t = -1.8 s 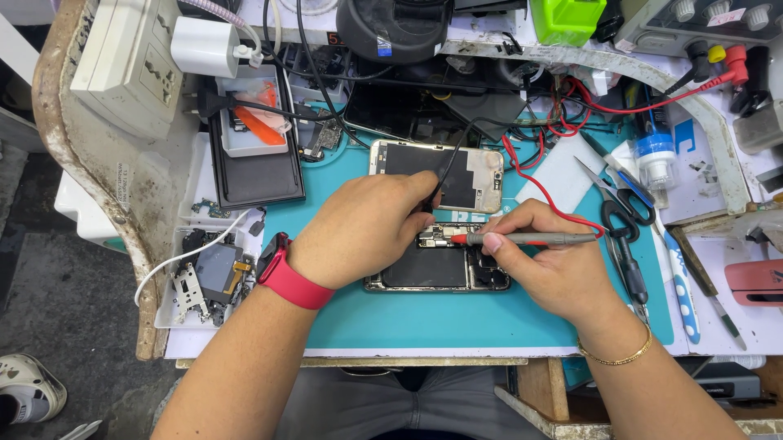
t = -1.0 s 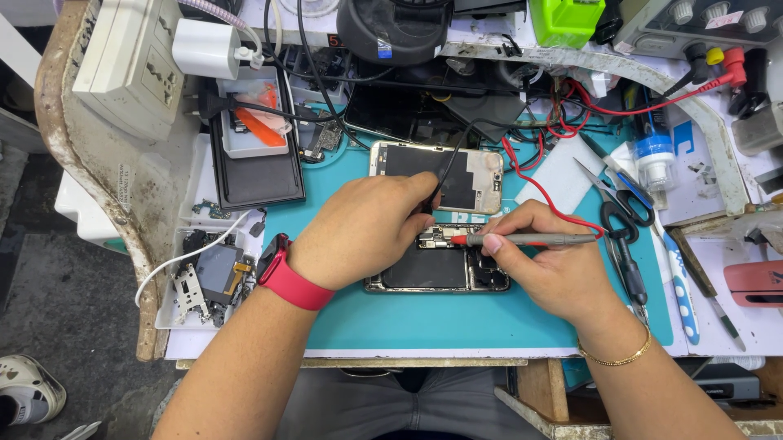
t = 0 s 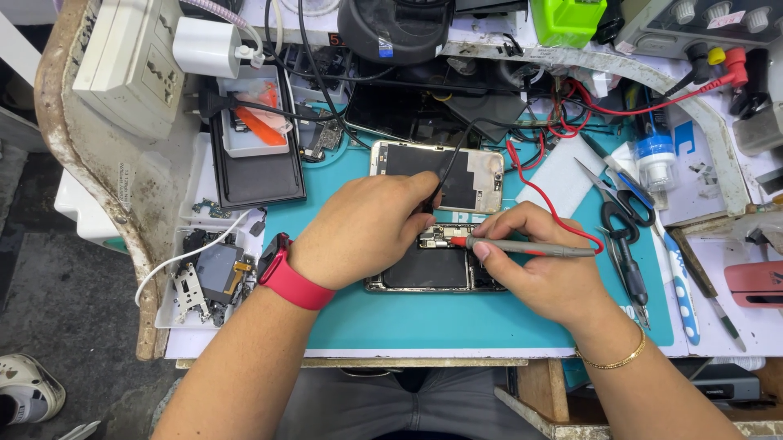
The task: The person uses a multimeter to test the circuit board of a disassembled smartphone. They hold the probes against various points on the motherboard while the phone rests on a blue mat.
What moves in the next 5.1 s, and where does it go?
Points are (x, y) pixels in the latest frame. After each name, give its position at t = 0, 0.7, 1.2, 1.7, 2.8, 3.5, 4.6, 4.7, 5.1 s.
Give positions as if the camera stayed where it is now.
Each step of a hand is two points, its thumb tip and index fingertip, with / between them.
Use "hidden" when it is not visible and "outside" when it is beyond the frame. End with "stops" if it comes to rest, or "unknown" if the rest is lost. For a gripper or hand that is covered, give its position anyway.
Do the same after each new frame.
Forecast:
right hand: (479, 246)/(496, 242) (476, 246)/(476, 242) (473, 249)/(471, 244) (474, 250)/(472, 244) (475, 248)/(474, 245) (477, 249)/(474, 244) (479, 247)/(476, 242) (480, 247)/(477, 243) (483, 239)/(481, 234)

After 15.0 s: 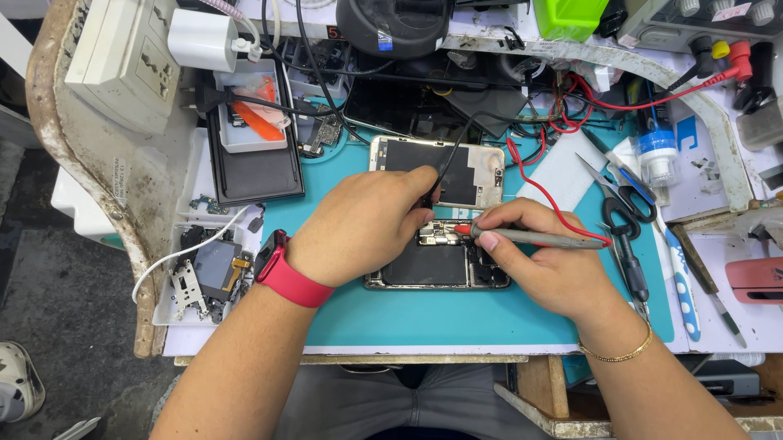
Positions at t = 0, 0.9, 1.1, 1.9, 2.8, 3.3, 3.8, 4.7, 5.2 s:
gray and red multimeter probe: (529, 237) (532, 223) (531, 222) (527, 218) stops

